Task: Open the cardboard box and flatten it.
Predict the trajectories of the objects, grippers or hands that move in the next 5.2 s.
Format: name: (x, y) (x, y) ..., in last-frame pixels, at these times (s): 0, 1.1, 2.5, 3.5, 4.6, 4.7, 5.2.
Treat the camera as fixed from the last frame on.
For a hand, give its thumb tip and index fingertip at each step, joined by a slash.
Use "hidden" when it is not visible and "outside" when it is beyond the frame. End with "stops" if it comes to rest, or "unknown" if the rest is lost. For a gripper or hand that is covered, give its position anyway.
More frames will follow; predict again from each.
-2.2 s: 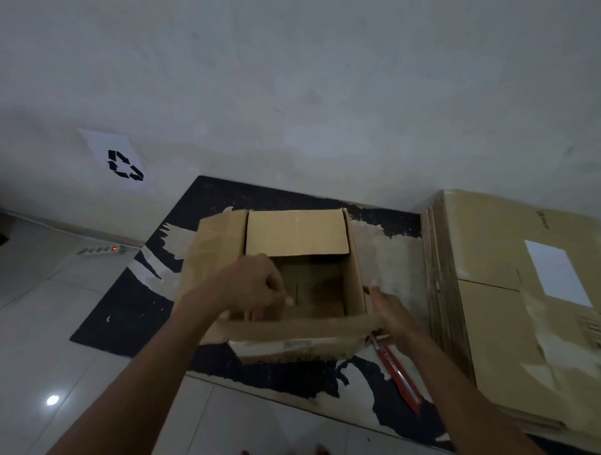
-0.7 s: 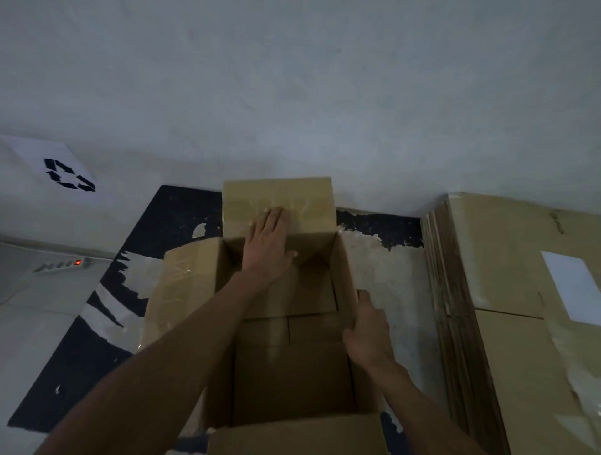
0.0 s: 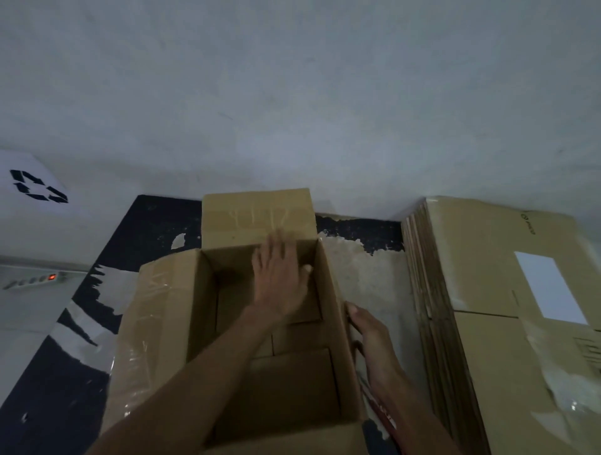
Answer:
brown PICO cardboard box: (263, 333) (237, 373) (209, 318) (194, 340) (224, 306) (228, 313) (224, 323)
left hand: (308, 262)/(287, 225) (149, 308)/(152, 349) (162, 271)/(149, 273) (185, 274)/(169, 274) (131, 273)/(119, 271) (140, 277)/(134, 270) (161, 292)/(136, 278)
right hand: (347, 311)/(338, 303) (364, 308)/(333, 295) (303, 325)/(308, 290) (274, 300)/(261, 347) (279, 268)/(287, 276) (283, 283)/(287, 294) (246, 346)/(259, 311)

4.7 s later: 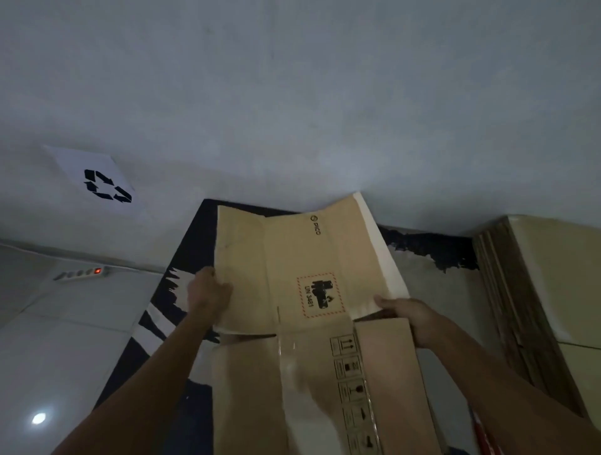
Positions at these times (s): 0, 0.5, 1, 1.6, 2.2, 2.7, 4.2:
brown PICO cardboard box: (315, 328) (308, 338) (311, 338) (309, 338) (310, 339) (308, 340) (307, 331)
left hand: (229, 287)/(220, 279) (239, 301)/(215, 286) (309, 407)/(296, 380) (308, 410)/(291, 383) (294, 393)/(272, 364) (292, 387)/(275, 369) (286, 250)/(270, 232)
right hand: (372, 301)/(371, 312) (334, 363)/(345, 328) (322, 404)/(335, 367) (328, 405)/(336, 384) (325, 397)/(334, 386) (307, 313)/(314, 289) (306, 290)/(318, 272)

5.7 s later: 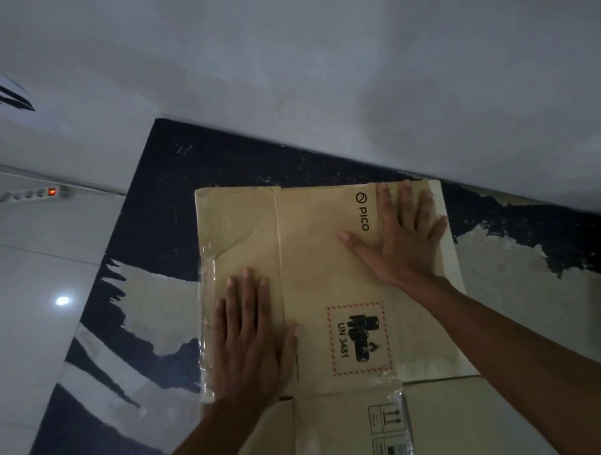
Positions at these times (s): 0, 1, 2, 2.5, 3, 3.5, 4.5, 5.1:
brown PICO cardboard box: (343, 389) (343, 394) (352, 407) outside outside outside outside outside
left hand: (292, 325)/(258, 281) (275, 378)/(244, 327) (229, 365)/(215, 387) outside outside outside outside outside
right hand: (342, 234)/(386, 184) (381, 334)/(409, 292) (477, 367)/(484, 341) outside outside outside outside outside

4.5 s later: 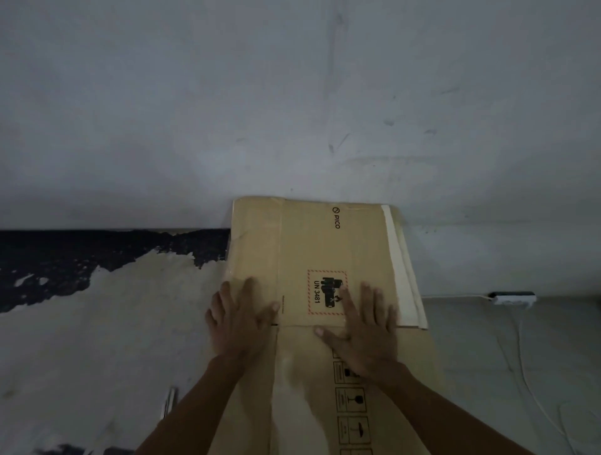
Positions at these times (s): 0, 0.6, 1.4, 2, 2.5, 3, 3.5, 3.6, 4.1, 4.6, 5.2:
brown PICO cardboard box: (319, 326) (317, 324) (306, 333) (306, 333) (306, 333) (306, 333) (306, 333) (306, 333) (306, 333) (306, 333) (317, 326)
stack of flattened cardboard boxes: (307, 343) (307, 343) (307, 343) (307, 343) (307, 343) (307, 343) (307, 343) (307, 343) (307, 343) (307, 343) (317, 328)
red utility knife: (169, 403) (169, 403) (165, 419) (90, 406) (79, 406) (109, 375) (122, 356) (122, 357) (110, 348) (100, 377) (100, 377)
left hand: (275, 303)/(249, 280) (258, 299)/(249, 275) (154, 435)/(144, 434) (52, 396)/(76, 396) (44, 406)/(41, 391) (96, 401)/(87, 363) (109, 369)/(101, 354) (112, 373)/(102, 355) (119, 361)/(88, 349) (236, 296)/(207, 291) (251, 302)/(248, 313)
right hand: (319, 327)/(346, 284) (317, 323)/(337, 288) (142, 424)/(126, 422) (71, 375)/(66, 377) (62, 365)/(55, 376) (92, 362)/(91, 366) (110, 390)/(116, 380) (110, 387)/(111, 379) (139, 367)/(145, 359) (330, 321)/(343, 302) (376, 311)/(381, 312)

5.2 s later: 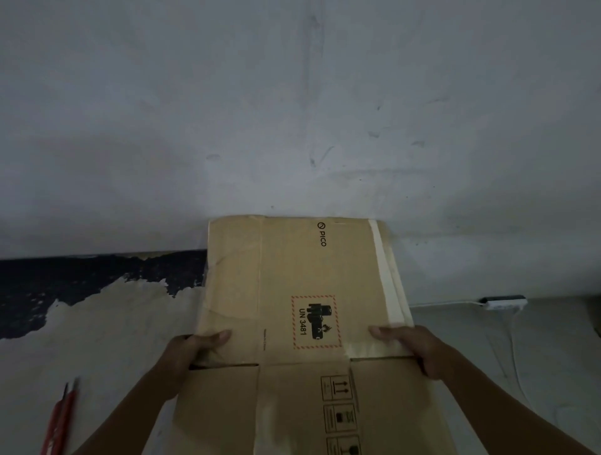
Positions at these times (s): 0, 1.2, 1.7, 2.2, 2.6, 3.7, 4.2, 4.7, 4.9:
brown PICO cardboard box: (305, 361) (298, 365) (299, 363) (304, 367) (307, 368) (288, 418) (240, 392) (197, 376) (201, 375)
stack of flattened cardboard boxes: (305, 366) (299, 368) (299, 367) (304, 372) (307, 372) (287, 424) (235, 400) (190, 313) (193, 310)
left hand: (230, 338)/(227, 350) (228, 336)/(231, 342) (217, 332)/(219, 332) (218, 328)/(228, 331) (213, 305)/(219, 322) (163, 365)/(181, 379) (84, 326)/(109, 332) outside/(44, 304) (17, 341)/(43, 312)
right hand: (370, 342)/(375, 339) (369, 326)/(368, 325) (374, 331)/(364, 331) (373, 334)/(364, 336) (384, 341)/(371, 338) (380, 360)/(364, 348) (356, 314)/(347, 292) (338, 317)/(331, 265) (337, 326)/(327, 272)

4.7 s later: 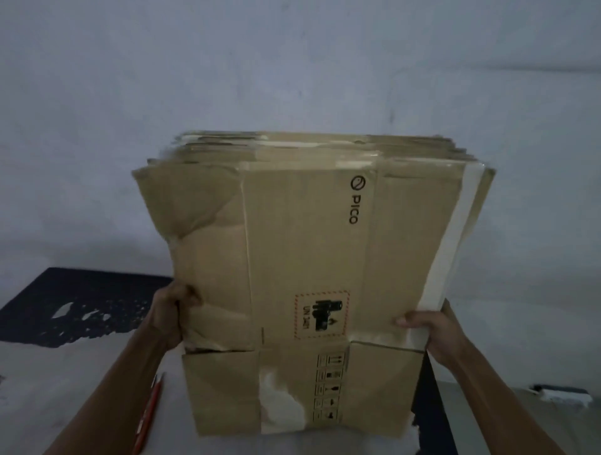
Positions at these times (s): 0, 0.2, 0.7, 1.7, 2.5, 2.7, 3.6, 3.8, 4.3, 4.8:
brown PICO cardboard box: (305, 342) (305, 345) (303, 337) outside outside outside outside outside outside outside
stack of flattened cardboard boxes: (310, 296) (310, 296) (306, 290) outside outside outside outside outside outside outside
left hand: (197, 305)/(207, 286) (197, 303)/(205, 292) (211, 266)/(204, 259) outside unknown
right hand: (398, 325)/(391, 291) (398, 331)/(387, 297) (388, 290)/(385, 268) (221, 379)/(230, 367) outside outside outside outside outside outside

